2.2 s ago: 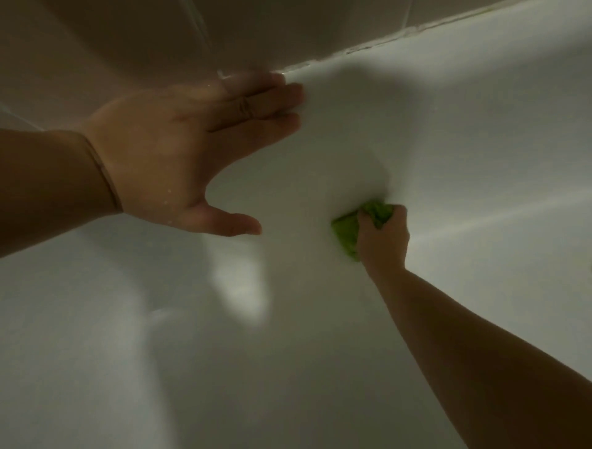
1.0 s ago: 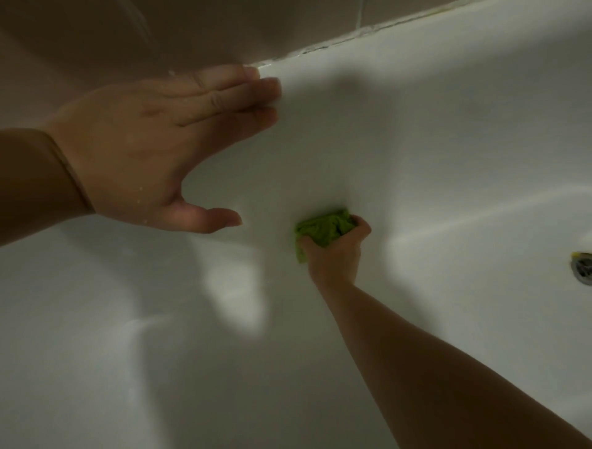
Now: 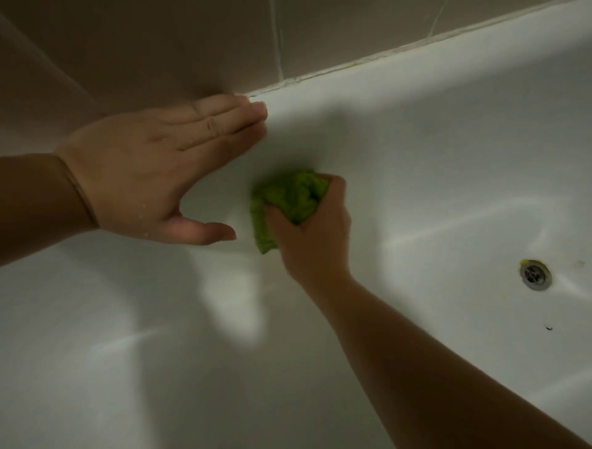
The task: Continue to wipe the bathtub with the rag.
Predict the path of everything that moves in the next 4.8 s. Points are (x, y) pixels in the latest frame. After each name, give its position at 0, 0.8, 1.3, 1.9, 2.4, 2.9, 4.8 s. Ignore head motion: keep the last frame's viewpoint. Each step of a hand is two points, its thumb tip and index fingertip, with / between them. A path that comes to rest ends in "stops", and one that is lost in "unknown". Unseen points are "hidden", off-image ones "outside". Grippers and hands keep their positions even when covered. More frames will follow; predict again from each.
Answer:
green rag: (290, 199) (314, 188) (308, 225) (354, 187) (402, 134) (456, 105) hidden
left hand: (237, 218)/(250, 110) (263, 207)/(278, 103) (290, 208)/(308, 112) (305, 197)/(321, 98) (354, 167)/(365, 75) (361, 175)/(374, 75) unknown
right hand: (265, 205)/(304, 182) (291, 197)/(332, 176) (291, 232)/(320, 218) (331, 194)/(368, 174) (376, 141)/(417, 118) (429, 113)/(470, 94) unknown

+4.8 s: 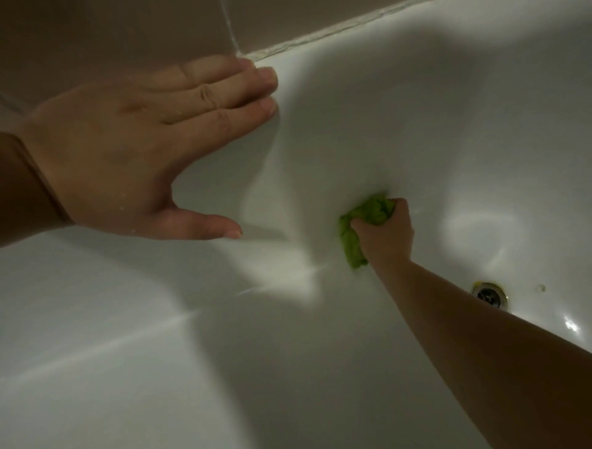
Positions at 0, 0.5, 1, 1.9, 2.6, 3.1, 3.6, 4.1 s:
green rag: hidden hidden hidden (415, 132) (479, 155) (448, 187) (440, 215) (441, 206)

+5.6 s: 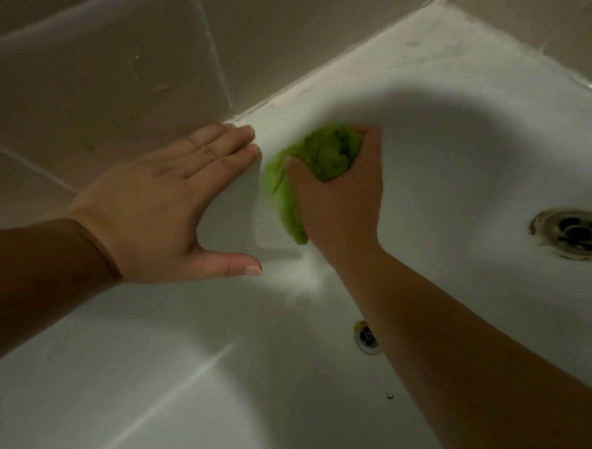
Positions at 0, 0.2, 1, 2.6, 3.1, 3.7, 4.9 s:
green rag: (313, 163) (339, 175) (380, 149) hidden hidden hidden (471, 206)
left hand: (258, 256)/(242, 139) (287, 232)/(270, 119) (315, 206)/(299, 104) unknown
right hand: (289, 162)/(328, 146) (322, 174)/(354, 160) (356, 148)/(401, 132) unknown

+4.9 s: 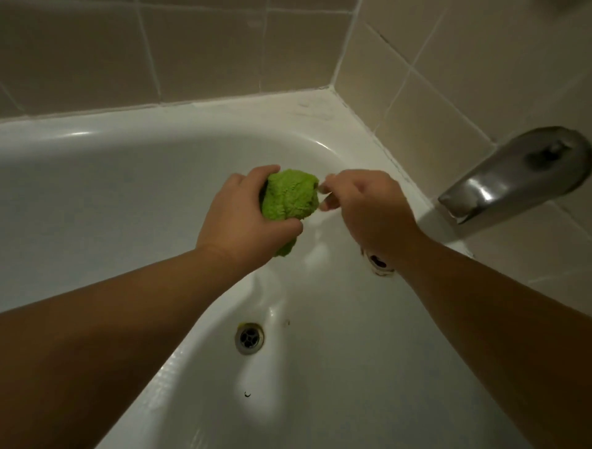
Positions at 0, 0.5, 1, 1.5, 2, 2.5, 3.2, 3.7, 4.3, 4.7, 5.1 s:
green rag: (290, 198) (311, 178) (323, 189) (320, 168) (296, 167) (317, 227) (285, 225) (280, 248) (299, 231) (333, 205) (349, 205)
left hand: (297, 222)/(277, 162) (321, 175)/(294, 166) (335, 192)/(304, 168) (328, 170)/(306, 159) (297, 168)/(279, 163) (310, 218)/(300, 218) (286, 226)/(275, 215) (282, 243)/(270, 241) (297, 222)/(283, 218) (336, 196)/(321, 188) (355, 197)/(339, 184)
right hand: (332, 182)/(326, 200) (362, 174)/(354, 144) (357, 170)/(350, 142) (360, 164)/(353, 140) (356, 166)/(354, 142) (358, 169)/(356, 142) (354, 175)/(354, 141) (349, 185)/(354, 141) (352, 185)/(356, 143) (355, 175)/(355, 142) (393, 205)/(385, 180)

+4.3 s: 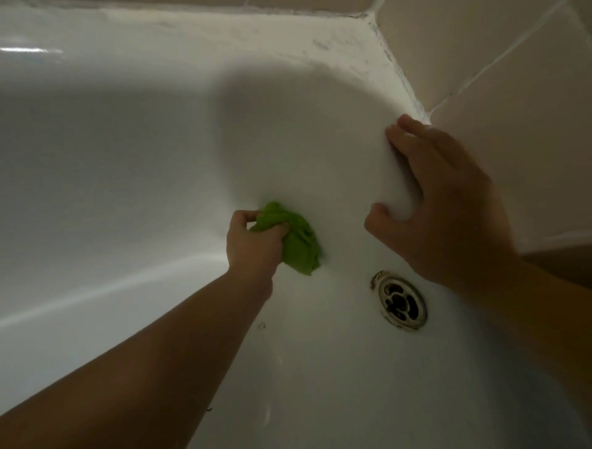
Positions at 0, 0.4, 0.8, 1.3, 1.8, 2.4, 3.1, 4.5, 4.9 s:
green rag: (289, 235) (346, 226) (372, 237) (371, 263) (335, 234) (293, 271) (307, 322) (397, 269) (352, 306)
left hand: (288, 223)/(269, 215) (352, 213)/(331, 198) (384, 225)/(362, 201) (385, 254)/(371, 228) (341, 231)/(323, 207) (296, 265)/(287, 252) (308, 309)/(297, 303) (407, 273)/(394, 250) (356, 290)/(337, 279)
right hand: (379, 201)/(397, 130) (389, 186)/(397, 129) (442, 249)/(435, 202) (424, 241)/(430, 188) (412, 244)/(420, 180) (405, 239)/(414, 171) (403, 236)/(410, 163) (429, 303)/(448, 218) (425, 294)/(443, 209)

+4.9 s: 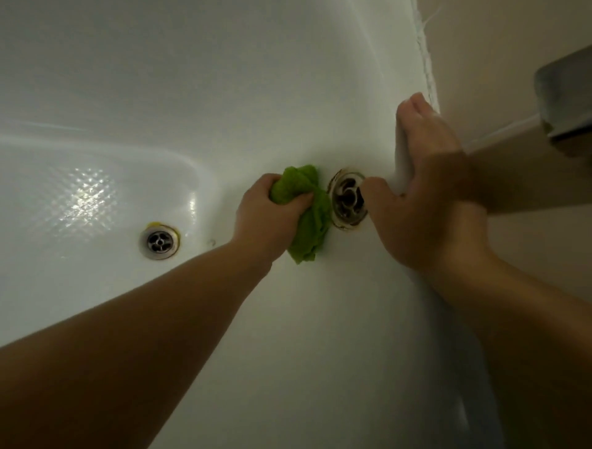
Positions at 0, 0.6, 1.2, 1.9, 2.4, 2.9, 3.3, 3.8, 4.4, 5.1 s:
green rag: (304, 208) (284, 227) (247, 229) (320, 285) (367, 281) (365, 315) (304, 316) (267, 326) (330, 339) (309, 339)
left hand: (313, 190)/(298, 179) (283, 219)/(280, 203) (250, 222)/(250, 212) (328, 268)/(324, 246) (383, 262)/(375, 237) (377, 300)/(375, 271) (312, 299)/(311, 283) (279, 315)/(278, 299) (343, 322)/(333, 301) (321, 314)/(315, 312)
right hand: (375, 173)/(413, 101) (380, 181)/(407, 112) (367, 172)/(411, 102) (419, 201)/(413, 160) (435, 263)/(434, 220) (433, 307)/(439, 257) (411, 305)/(442, 248) (407, 302)/(437, 244) (412, 300)/(436, 237) (427, 341)/(447, 281)

